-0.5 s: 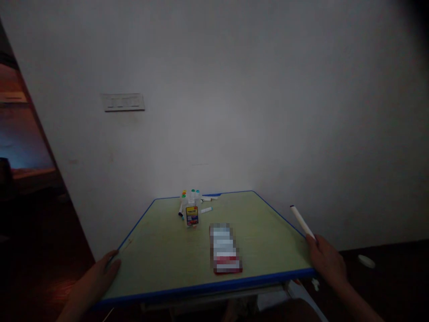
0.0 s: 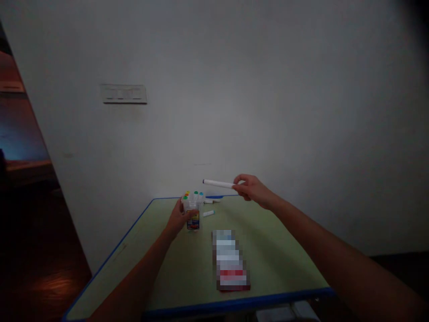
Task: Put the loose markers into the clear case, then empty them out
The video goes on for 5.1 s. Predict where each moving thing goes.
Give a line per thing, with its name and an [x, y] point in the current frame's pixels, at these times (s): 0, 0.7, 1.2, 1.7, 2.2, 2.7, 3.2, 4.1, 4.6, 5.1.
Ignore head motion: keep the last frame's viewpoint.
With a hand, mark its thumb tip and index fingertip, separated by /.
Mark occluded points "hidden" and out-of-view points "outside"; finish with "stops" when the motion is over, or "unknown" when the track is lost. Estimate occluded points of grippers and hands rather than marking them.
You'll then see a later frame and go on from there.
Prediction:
clear plastic marker case: [192, 213] [198, 220] [198, 220] [198, 220] [197, 216] [194, 219] [191, 220] [192, 220] [192, 222] [188, 219]
white marker with purple cap: [221, 184] [206, 193] [206, 192] [207, 190] [196, 205] [197, 212] [199, 214] [200, 213] [198, 214] [197, 214]
white marker with light blue cap: [208, 214] [208, 214] [208, 214] [208, 214] [208, 214] [208, 214] [210, 213] [190, 199] [190, 209] [189, 206]
left hand: [198, 209]/[191, 196] [171, 240]/[174, 232] unknown
right hand: [231, 187]/[235, 186] [209, 184]/[209, 188] [206, 184]/[208, 185] [205, 180]/[208, 184] [195, 198]/[195, 199] [208, 189]/[204, 191] [216, 212]/[216, 212] [186, 192]/[185, 193] [188, 201]/[189, 200] [206, 211]/[202, 210]

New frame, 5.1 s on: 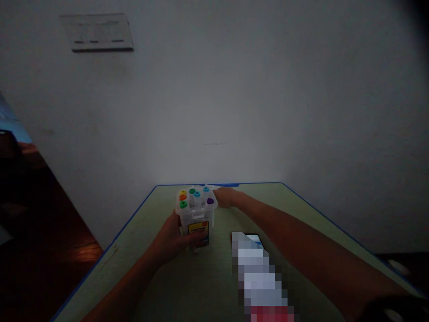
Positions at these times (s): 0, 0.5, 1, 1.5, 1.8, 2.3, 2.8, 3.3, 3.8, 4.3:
white marker with black cap: [216, 194] [225, 171] [233, 156] [221, 163] [208, 177] [194, 211] [195, 214] stops
white marker with brown cap: hidden [224, 191] [224, 191] [224, 191] [224, 191] [224, 191] [224, 191] [218, 190] [212, 155] [183, 198]
right hand: [219, 202]/[213, 200] [238, 171]/[238, 174] [254, 128]/[261, 134] [230, 134]/[237, 135] [212, 147]/[215, 153] [191, 202]/[190, 203] [231, 192]/[229, 190] [222, 195]/[225, 193] [234, 125]/[237, 129] [191, 187]/[191, 196]

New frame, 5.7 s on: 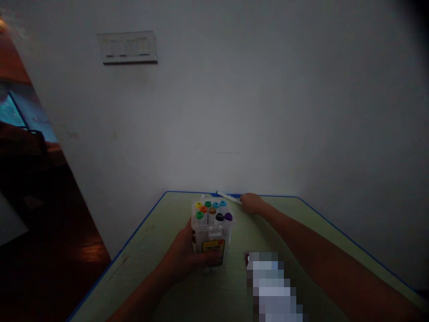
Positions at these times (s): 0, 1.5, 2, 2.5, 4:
clear plastic marker case: [212, 237] [215, 237] [209, 236] [209, 236] [181, 239]
white marker with purple cap: [227, 229] [231, 222] [223, 217] hidden [182, 220]
white marker with light blue cap: [216, 209] hidden [216, 208] [216, 208] [187, 207]
white marker with black cap: [219, 229] [222, 229] [224, 227] [224, 227] [184, 232]
white marker with brown cap: [212, 219] hidden [211, 215] [211, 215] [176, 215]
white marker with pale gray cap: [230, 198] [212, 210] [210, 227] [210, 227] [174, 232]
white marker with dark violet cap: hidden hidden [192, 211] hidden [204, 202]
left hand: [222, 256]/[212, 223] [222, 255]/[211, 222] [152, 256]/[151, 231] [120, 272]/[119, 258] [182, 259]/[192, 239]
right hand: [239, 207]/[242, 204] [210, 196]/[207, 203] [423, 297]/[412, 289] outside/[426, 312] [205, 219]/[194, 211]

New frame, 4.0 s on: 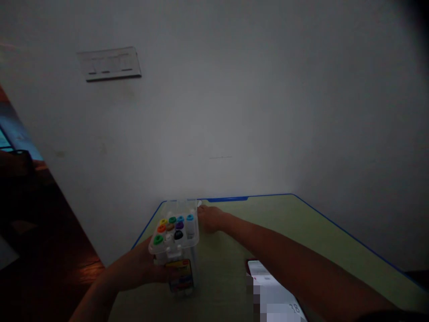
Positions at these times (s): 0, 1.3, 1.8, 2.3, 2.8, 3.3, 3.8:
clear plastic marker case: [178, 254] [189, 260] stops
white marker with purple cap: [180, 232] [196, 230] stops
white marker with light blue cap: [181, 221] [191, 225] stops
white marker with black cap: [180, 248] [194, 252] stops
white marker with brown cap: [170, 231] [180, 236] stops
white marker with pale gray cap: [170, 249] [185, 253] stops
white marker with dark violet cap: [200, 210] [200, 186] [199, 238] [200, 244] stops
left hand: [180, 276]/[190, 252] [192, 285]/[198, 253] stops
right hand: [203, 227]/[192, 220] [200, 171]/[202, 153] [196, 230]/[192, 229] [202, 228]/[197, 226] [203, 220]/[195, 223] [200, 226]/[196, 223] [203, 220]/[199, 225]

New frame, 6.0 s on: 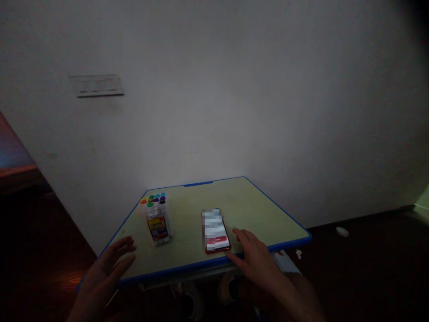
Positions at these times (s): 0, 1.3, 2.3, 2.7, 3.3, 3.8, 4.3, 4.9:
clear plastic marker case: [157, 219] [171, 205] [170, 205] [170, 205] [171, 206] [172, 206] [173, 205] [170, 203]
white marker with purple cap: [157, 202] [171, 192] hidden hidden hidden hidden hidden hidden
white marker with light blue cap: [158, 197] [172, 188] hidden hidden hidden hidden hidden hidden
white marker with black cap: [164, 210] [177, 199] hidden hidden hidden hidden hidden hidden
white marker with pale gray cap: [158, 212] [169, 200] hidden hidden hidden hidden hidden hidden
white marker with dark violet cap: [164, 203] [177, 193] hidden hidden hidden hidden hidden hidden
right hand: [233, 253]/[233, 232] [211, 194]/[209, 194] [168, 184]/[166, 181] [168, 183]/[165, 180] [168, 185]/[167, 179] stops

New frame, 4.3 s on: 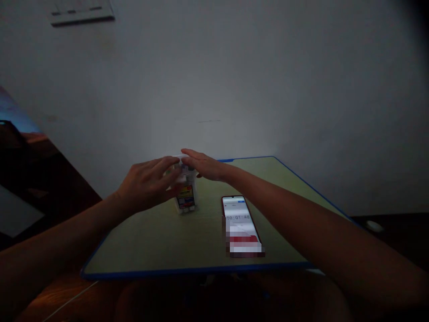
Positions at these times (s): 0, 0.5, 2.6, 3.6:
clear plastic marker case: [185, 188] [181, 185] [150, 200] [122, 229]
left hand: [181, 181]/[181, 170] [182, 168]/[176, 156] [162, 202]/[162, 194] [144, 233]/[130, 215]
right hand: [179, 158]/[176, 151] [176, 160]/[179, 150] [222, 176]/[216, 172] [134, 229]/[111, 214]

